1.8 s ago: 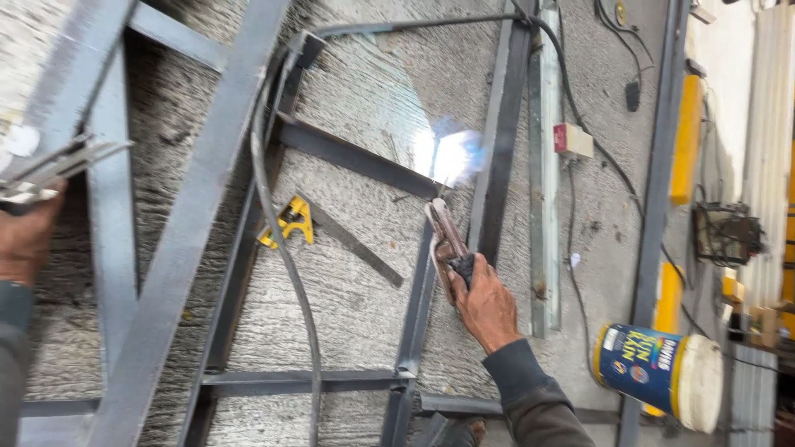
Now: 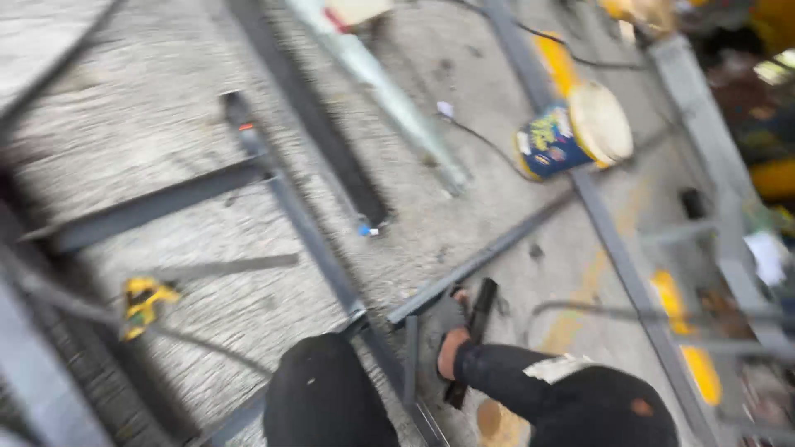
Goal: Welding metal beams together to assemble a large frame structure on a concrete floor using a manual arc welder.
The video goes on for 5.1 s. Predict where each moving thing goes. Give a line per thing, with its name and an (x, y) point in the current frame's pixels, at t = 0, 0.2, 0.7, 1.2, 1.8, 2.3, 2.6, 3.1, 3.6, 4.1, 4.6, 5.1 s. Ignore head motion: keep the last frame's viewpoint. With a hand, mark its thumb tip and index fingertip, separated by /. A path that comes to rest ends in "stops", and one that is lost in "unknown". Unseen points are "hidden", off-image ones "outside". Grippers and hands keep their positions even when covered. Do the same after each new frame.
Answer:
welding electrode holder with cable: hidden hidden (254, 265) (179, 273) (155, 276) stops
right hand: (433, 370)/(440, 364) (415, 311)/(421, 320) (255, 276)/(241, 263) (155, 292)/(176, 288) (133, 295)/(159, 291) (134, 294)/(158, 293) (133, 292)/(157, 290) (124, 293)/(149, 292) (122, 297)/(150, 294) (122, 298)/(149, 296) (122, 300)/(151, 294) (117, 304)/(149, 294)

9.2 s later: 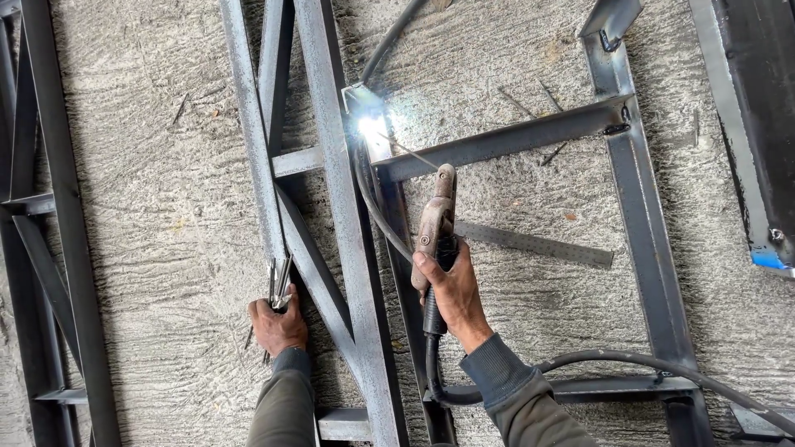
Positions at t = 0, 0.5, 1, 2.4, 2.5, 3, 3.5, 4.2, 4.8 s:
welding electrode holder with cable: (436, 235) (435, 235) (434, 235) (431, 232) (431, 232) (430, 232) (441, 214) (428, 202) (429, 199)
right hand: (415, 252)/(437, 243) (415, 253)/(436, 245) (413, 251)/(433, 249) (411, 249)/(430, 246) (411, 250)/(430, 246) (409, 249)/(429, 244) (418, 232)/(447, 226) (406, 223)/(438, 218) (406, 217)/(442, 211)

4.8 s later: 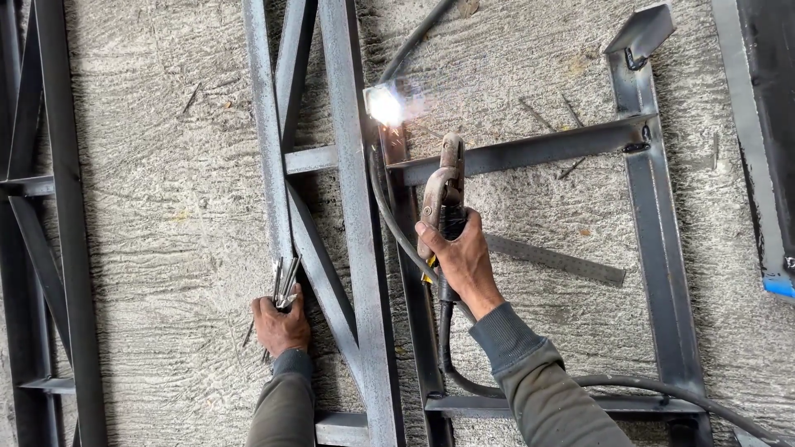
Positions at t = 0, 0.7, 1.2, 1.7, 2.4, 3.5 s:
right hand: (420, 222)/(454, 218) (423, 219)/(459, 209) (426, 221)/(477, 201) (424, 221)/(476, 198) stops

